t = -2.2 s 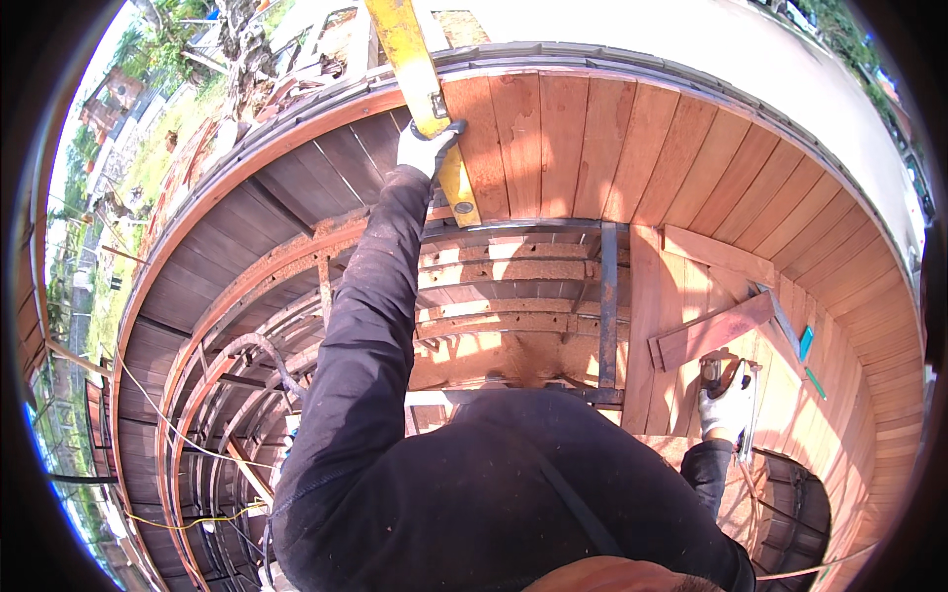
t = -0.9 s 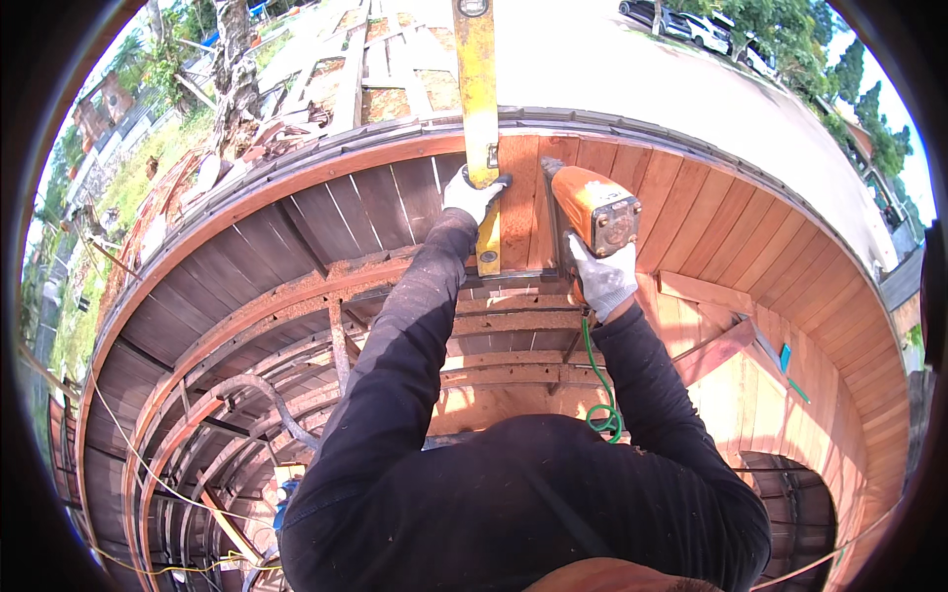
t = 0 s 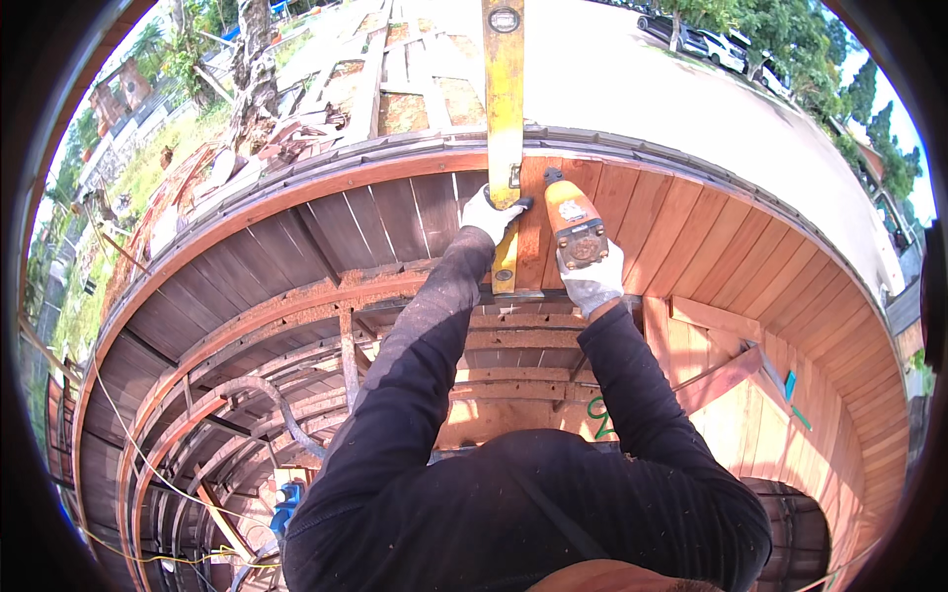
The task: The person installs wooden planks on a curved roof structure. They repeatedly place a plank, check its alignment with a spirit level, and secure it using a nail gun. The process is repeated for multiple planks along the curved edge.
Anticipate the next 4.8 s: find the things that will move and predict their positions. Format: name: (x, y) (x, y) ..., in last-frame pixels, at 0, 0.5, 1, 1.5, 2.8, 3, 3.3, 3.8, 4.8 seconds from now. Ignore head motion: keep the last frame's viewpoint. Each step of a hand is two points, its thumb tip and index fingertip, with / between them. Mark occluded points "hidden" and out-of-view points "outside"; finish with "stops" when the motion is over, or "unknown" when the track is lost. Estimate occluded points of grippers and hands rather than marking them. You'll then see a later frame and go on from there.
yellow spirit level: (505, 157) (506, 159) (502, 155) (498, 164) (483, 165) (483, 163) (487, 164) (483, 164) (462, 143)
orange nail gun: (575, 225) (561, 224) (592, 250) (627, 316) (536, 322) (529, 325) (530, 324) (534, 322) (783, 454)
left hand: (523, 204)/(507, 190) (525, 211)/(505, 192) (523, 212)/(504, 192) (522, 216)/(496, 198) (515, 216)/(491, 202) (517, 216)/(493, 202) (519, 217)/(494, 201) (513, 214)/(490, 200) (501, 205)/(467, 185)
right hand: (555, 250)/(569, 225) (544, 249)/(560, 215) (567, 273)/(574, 265) (599, 347)/(602, 325) (536, 345)/(546, 318) (532, 346)/(541, 323) (531, 347)/(538, 322) (534, 343)/(539, 322) (799, 447)/(789, 438)

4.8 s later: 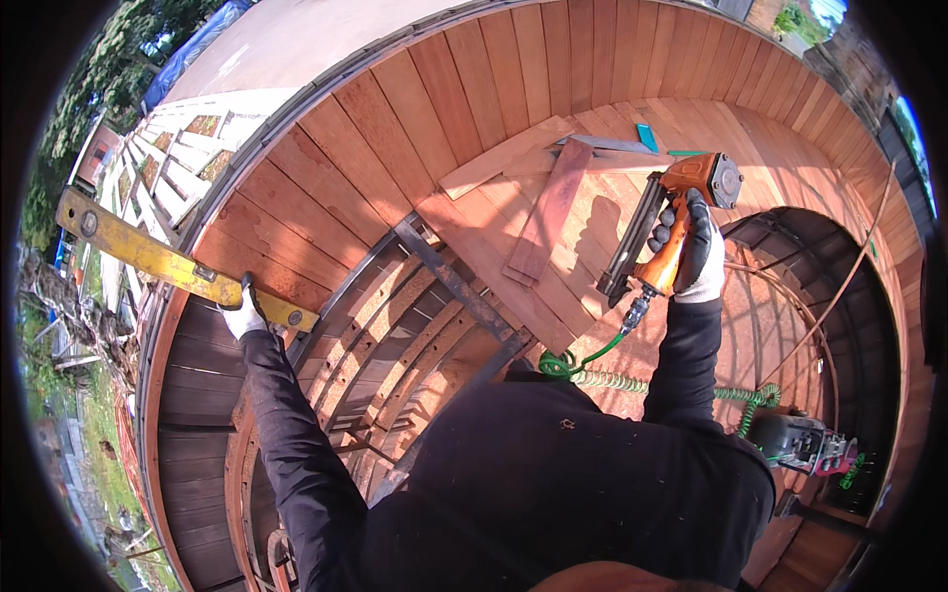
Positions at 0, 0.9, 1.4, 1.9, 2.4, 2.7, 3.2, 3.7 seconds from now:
yellow spirit level: (185, 272) (259, 370) (278, 570) (300, 499) (301, 491) (274, 499) (298, 512) (298, 512)
orange nail gun: (677, 222) (584, 197) (599, 243) stops
light reddish wooden plank: (507, 155) (507, 155) (501, 149) (452, 149) (325, 250) (297, 307) (303, 411) (232, 462)
left hand: (247, 276)/(223, 285) (358, 427)/(322, 430) (327, 528)/(305, 539) (356, 509)/(338, 523) (344, 507)/(325, 518) (297, 500)/(275, 508) (317, 437)/(308, 422) (258, 446)/(249, 438)
right hand: (691, 199)/(671, 197) (551, 171)/(554, 157) (464, 184)/(468, 165) (417, 214)/(423, 216) (366, 317)/(365, 306) (374, 359)/(370, 348) (388, 397)/(382, 391) (452, 295)/(433, 259)

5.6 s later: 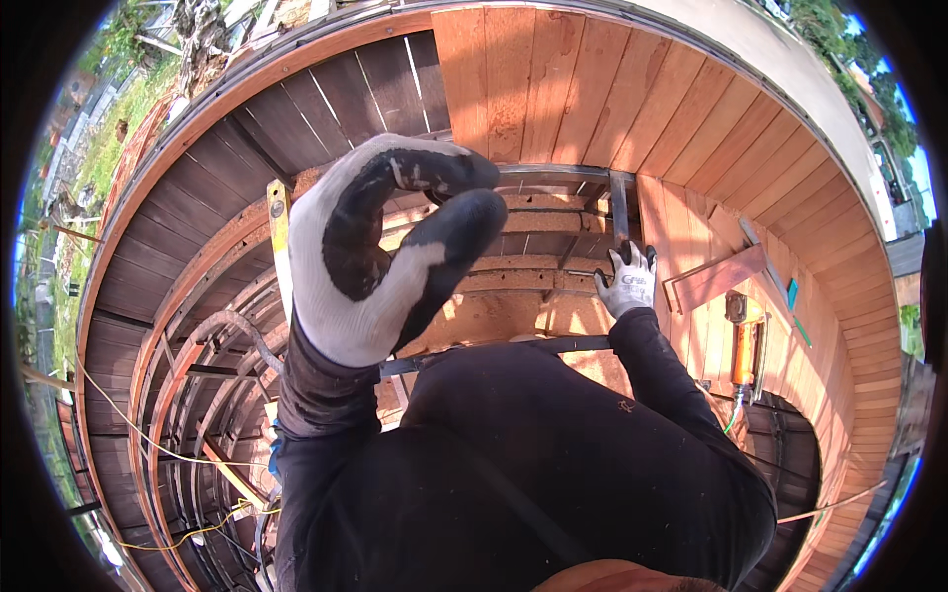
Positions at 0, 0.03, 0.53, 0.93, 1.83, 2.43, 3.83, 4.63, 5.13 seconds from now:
yellow spirit level: (281, 252) (281, 252) (281, 252) (281, 252) (292, 276) (141, 275) (419, 36) (418, 32) (419, 27)
light reddish wooden plank: (464, 81) (464, 81) (464, 81) (464, 81) (464, 81) (503, 50) (440, 48) (426, 63) (421, 65)
left hand: (462, 199)/(467, 172) (500, 263)/(506, 214) (726, 534)/(753, 458) (724, 542)/(750, 443) (331, 337)/(288, 333) (200, 350)/(175, 344) (455, 66)/(433, 45) stops
right hand: (600, 276)/(615, 251) (600, 276)/(615, 251) (591, 276)/(606, 247) (596, 269)/(608, 241) (498, 31)/outside (456, 32)/outside (471, 33)/outside (466, 44)/outside (483, 38)/outside

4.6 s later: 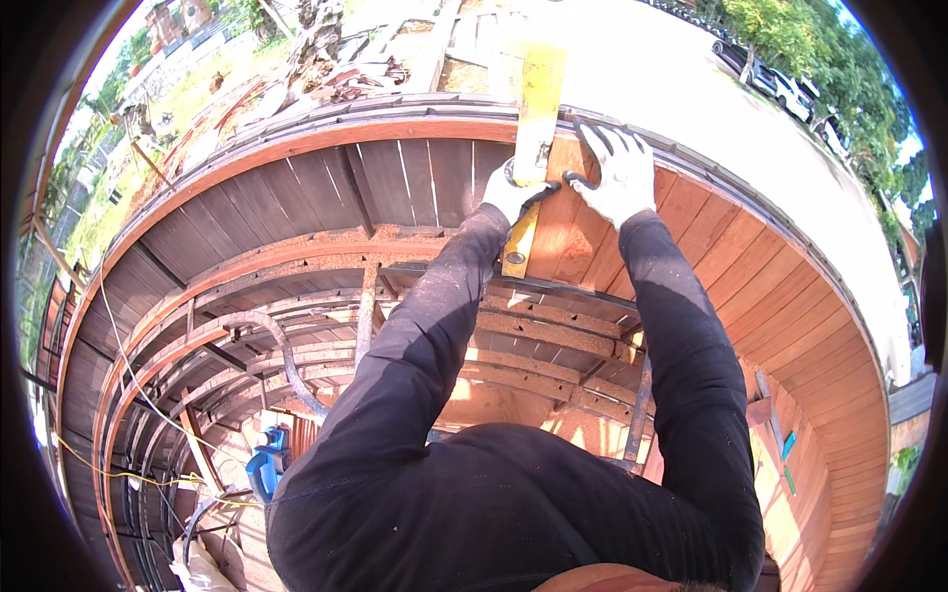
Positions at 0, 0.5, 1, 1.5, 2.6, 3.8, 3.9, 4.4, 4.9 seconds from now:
left hand: (558, 187)/(545, 164) (557, 187)/(546, 167) (556, 185)/(546, 167) (555, 186)/(543, 167) (560, 189)/(548, 167) (553, 210)/(541, 187) stops
right hand: (573, 175)/(587, 124) (588, 175)/(595, 124) (602, 163)/(598, 130) (597, 163)/(594, 130) (596, 163)/(595, 133) stops

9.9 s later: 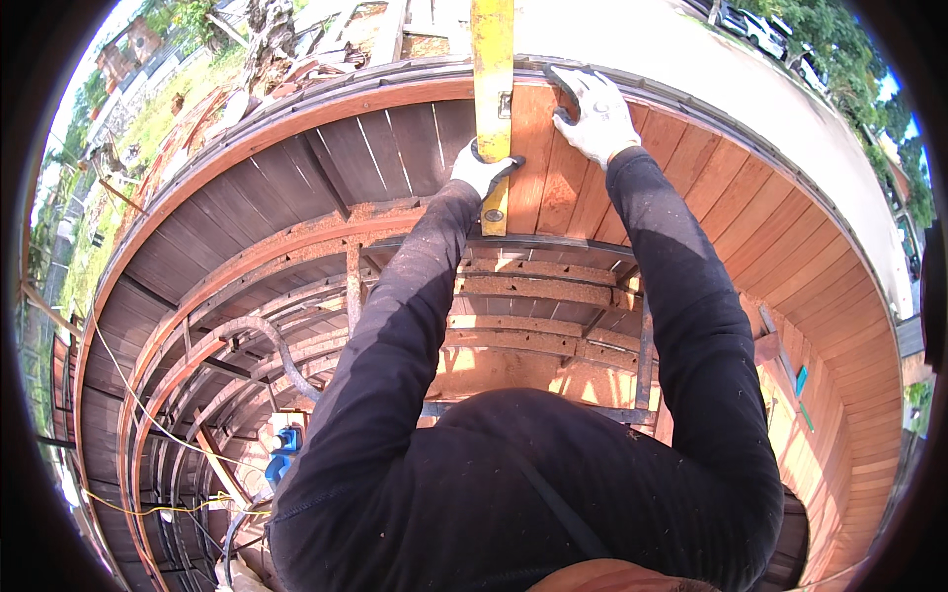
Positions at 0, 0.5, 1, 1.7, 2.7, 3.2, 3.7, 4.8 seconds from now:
light reddish wooden plank: (530, 160) (527, 158) (527, 156) (526, 158) (536, 161) (588, 194) (715, 312) hidden
left hand: (520, 160)/(502, 143) (517, 160)/(499, 145) (516, 161)/(500, 143) (518, 161)/(498, 141) (515, 167)/(499, 153) (469, 166)/(467, 156) (442, 179)/(430, 162) (377, 474)/(372, 479)
right hand: (558, 110)/(556, 69) (554, 109)/(549, 71) (559, 106)/(555, 71) (551, 106)/(553, 72) (554, 108)/(551, 76) (603, 200)/(626, 158) (775, 320)/(781, 315) (437, 407)/(405, 376)

